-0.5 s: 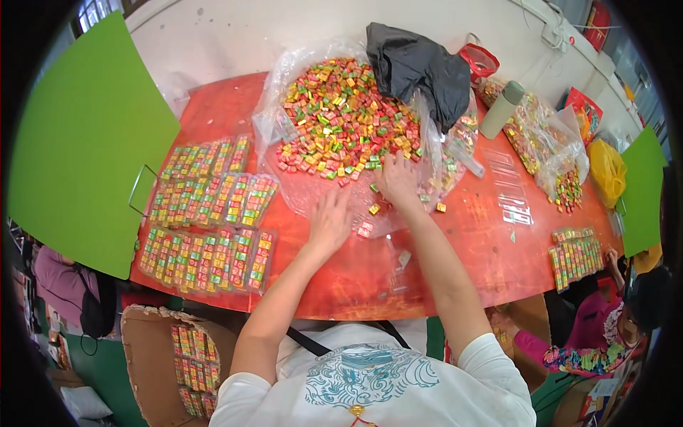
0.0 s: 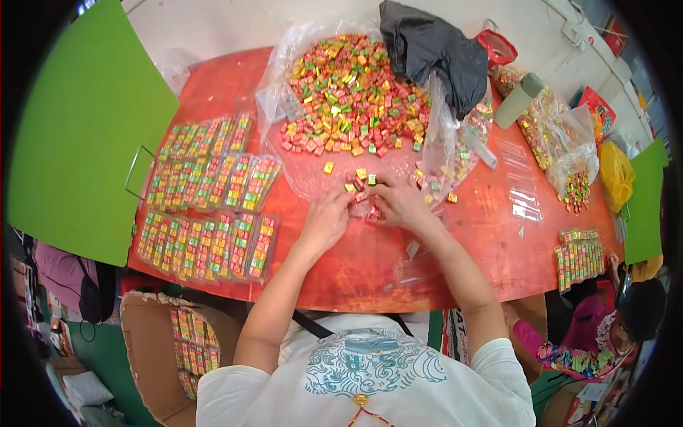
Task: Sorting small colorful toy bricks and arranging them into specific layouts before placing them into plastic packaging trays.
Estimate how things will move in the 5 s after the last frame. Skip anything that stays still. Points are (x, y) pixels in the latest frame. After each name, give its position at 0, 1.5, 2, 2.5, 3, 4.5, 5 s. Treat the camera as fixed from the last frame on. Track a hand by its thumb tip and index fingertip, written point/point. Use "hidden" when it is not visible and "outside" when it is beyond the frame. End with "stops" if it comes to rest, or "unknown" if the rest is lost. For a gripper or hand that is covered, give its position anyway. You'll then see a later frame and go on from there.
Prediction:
red toy brick: hidden (349, 226) (350, 237) (351, 239) stops
yellow toy brick: hidden (341, 217) (341, 217) (326, 230) hidden hidden hidden
red toy brick: hidden hidden (353, 221) (362, 231) hidden (364, 231) (365, 226)
left hand: (343, 211)/(348, 188) (330, 244)/(330, 220) (332, 236)/(332, 217) (321, 239)/(317, 228) (322, 245)/(324, 227) (351, 247)/(349, 223) (349, 243)/(348, 227)
right hand: (375, 201)/(371, 189) (359, 231)/(355, 220) (358, 237)/(359, 222) (372, 234)/(368, 225) (358, 241)/(356, 229) (370, 237)/(369, 223) (365, 234)/(365, 216)

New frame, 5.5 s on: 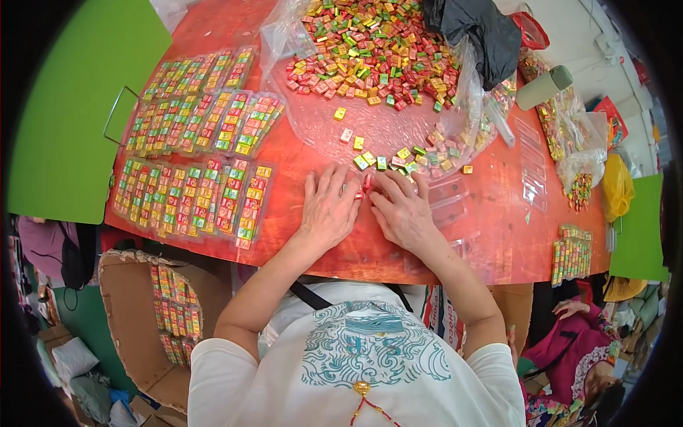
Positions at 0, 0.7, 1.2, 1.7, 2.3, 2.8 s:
lime green toy brick: (361, 162) (361, 162) (361, 162) (361, 162) (363, 173) (365, 175)
right hand: (376, 209)/(374, 195) (372, 198)/(372, 184) (376, 191)/(372, 174) (369, 189)/(358, 170) (375, 192)/(367, 176) (378, 184)/(373, 165)

